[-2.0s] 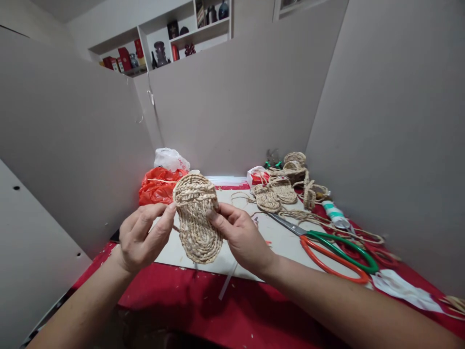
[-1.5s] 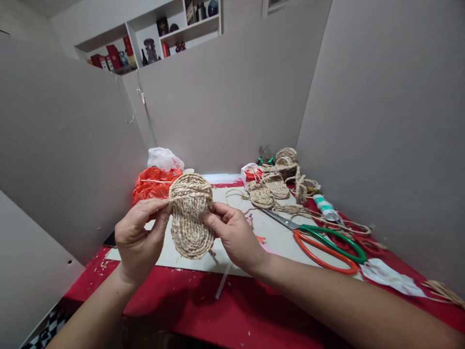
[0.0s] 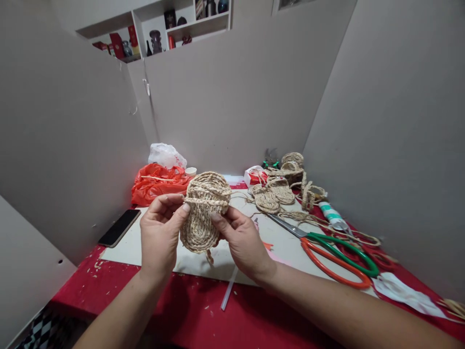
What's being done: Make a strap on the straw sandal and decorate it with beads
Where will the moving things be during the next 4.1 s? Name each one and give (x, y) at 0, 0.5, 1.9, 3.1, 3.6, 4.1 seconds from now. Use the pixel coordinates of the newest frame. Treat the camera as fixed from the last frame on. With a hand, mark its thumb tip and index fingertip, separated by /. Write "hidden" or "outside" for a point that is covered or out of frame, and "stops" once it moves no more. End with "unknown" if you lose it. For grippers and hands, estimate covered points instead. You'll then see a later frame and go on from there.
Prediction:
woven straw sandal: (205, 211) (208, 205) (208, 203) (206, 208) (213, 215) (215, 217)
left hand: (190, 204)/(182, 200) (194, 198)/(188, 196) (194, 199)/(191, 197) (187, 204)/(184, 198) (194, 210)/(193, 202) (196, 209)/(197, 202)
right hand: (210, 214)/(205, 211) (211, 209)/(209, 209) (210, 208)/(204, 209) (224, 214)/(215, 203) (232, 218)/(232, 221) (231, 221)/(235, 224)

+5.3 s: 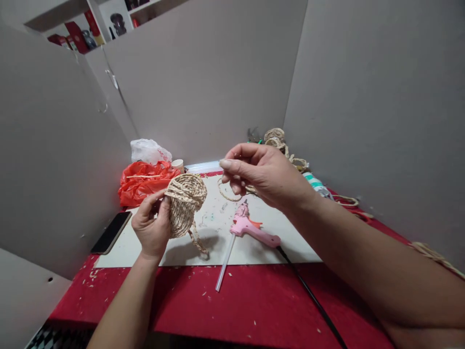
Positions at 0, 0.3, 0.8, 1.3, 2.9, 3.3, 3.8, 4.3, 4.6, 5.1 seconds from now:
woven straw sandal: (185, 204) (186, 203) (193, 220) (196, 240) (186, 225) (185, 226) (190, 239) stops
scissors with orange and green handles: (338, 210) (338, 210) (338, 210) (338, 210) (332, 226) (239, 250) (196, 254) (186, 256) (194, 252) (204, 257)
left hand: (168, 199)/(165, 193) (173, 205)/(173, 195) (190, 211)/(190, 204) (193, 218)/(195, 214) (177, 216)/(177, 216) (179, 212)/(177, 212) (178, 216)/(177, 215) (177, 219)/(173, 220) (178, 222)/(171, 219) (177, 224)/(169, 219)
right hand: (218, 164)/(227, 168) (209, 177)/(212, 186) (194, 209)/(192, 205) (197, 215)/(196, 213) (328, 220)/(328, 225) (246, 274)/(249, 254) (203, 252)/(221, 278) (190, 255)/(220, 276) (193, 255)/(219, 270) (201, 262)/(224, 265)

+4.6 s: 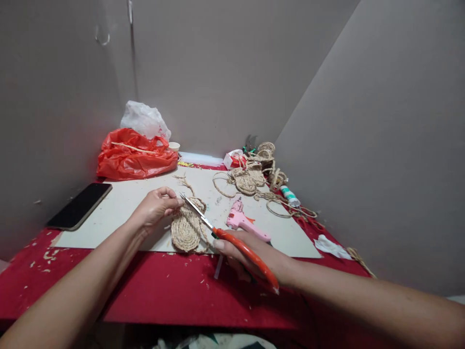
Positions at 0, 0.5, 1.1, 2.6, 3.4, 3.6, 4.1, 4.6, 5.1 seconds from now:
woven straw sandal: (187, 225) (187, 228) (189, 226) (183, 223) (186, 225) (191, 227) (193, 220) (206, 244) (205, 250)
scissors with orange and green handles: (227, 239) (225, 245) (226, 239) hidden (297, 220) stops
left hand: (186, 206)/(175, 202) (184, 208)/(172, 201) (186, 208)/(175, 200) (163, 202)/(160, 197) (193, 211)/(183, 208) (199, 212)/(190, 210) (199, 211)/(191, 207) (212, 232)/(209, 227) (209, 234)/(209, 231)

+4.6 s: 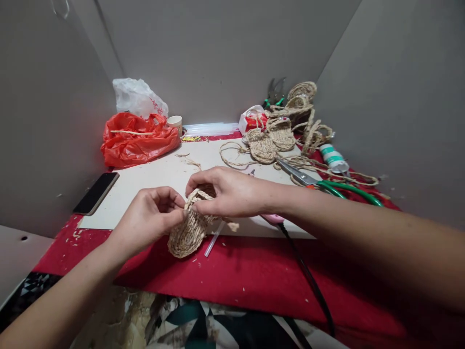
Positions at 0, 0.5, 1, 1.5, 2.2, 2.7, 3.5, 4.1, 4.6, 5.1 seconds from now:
left hand: (188, 215)/(185, 211) (189, 217)/(189, 214) (192, 215)/(190, 213) (187, 215)/(184, 210) (192, 215)/(188, 211) (192, 212)/(188, 209) (190, 213)/(188, 213) (194, 215)/(192, 210) (195, 216)/(191, 203) (193, 221)/(194, 212)
right hand: (198, 207)/(189, 201) (195, 212)/(184, 201) (198, 213)/(186, 200) (248, 186)/(245, 180) (206, 223)/(201, 224) (208, 219)/(197, 212) (205, 220)/(198, 215) (203, 214)/(200, 216) (203, 217)/(198, 217) (202, 222)/(198, 222)

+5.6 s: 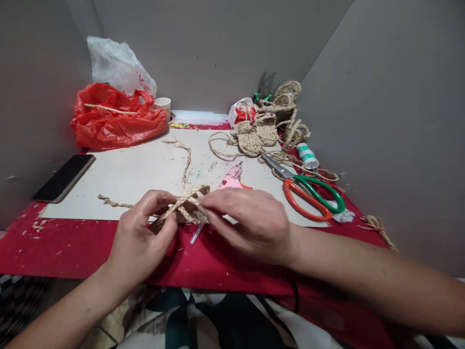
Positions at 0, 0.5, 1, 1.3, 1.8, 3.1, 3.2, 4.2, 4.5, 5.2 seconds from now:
woven straw sandal: (183, 208) (187, 217) (188, 223) (193, 224) (198, 229) (197, 234) (197, 235) (202, 231) (203, 233) (190, 211)
left hand: (175, 214)/(177, 207) (181, 227)/(182, 214) (178, 230)/(189, 219) (178, 233)/(192, 222) (179, 236)/(194, 229) (179, 242)/(191, 236) (179, 242)/(190, 236) (182, 237)/(193, 231) (184, 240)/(196, 235) (176, 223)/(180, 206)
right hand: (204, 214)/(195, 209) (196, 216)/(190, 213) (194, 219)/(190, 217) (194, 214)/(192, 220) (191, 222)/(196, 229) (187, 224)/(194, 228) (187, 224)/(193, 228) (192, 225)/(198, 227) (192, 221)/(197, 224) (196, 181)/(193, 189)

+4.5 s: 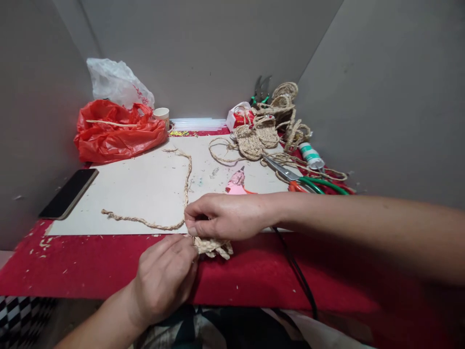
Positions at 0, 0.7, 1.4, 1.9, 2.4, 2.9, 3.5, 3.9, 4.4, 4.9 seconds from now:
woven straw sandal: (209, 247) (193, 225) (175, 219) (175, 223) (170, 222) (159, 203) (164, 210) (154, 212) (153, 223) (184, 196)
left hand: (190, 255)/(201, 250) (180, 237)/(183, 220) (168, 222)/(164, 203) (166, 220)/(168, 204) (155, 213)/(157, 205) (132, 204)/(137, 194) (139, 208)/(149, 191) (123, 213)/(136, 196) (117, 216)/(128, 206) (128, 215)/(132, 205)
right hand: (196, 235)/(202, 238) (197, 194)/(195, 202) (184, 226)/(193, 230) (184, 220)/(193, 224) (187, 209)/(188, 198) (170, 211)/(177, 226) (166, 224)/(175, 234) (154, 223)/(169, 224) (157, 229)/(170, 229) (193, 198)/(200, 214)

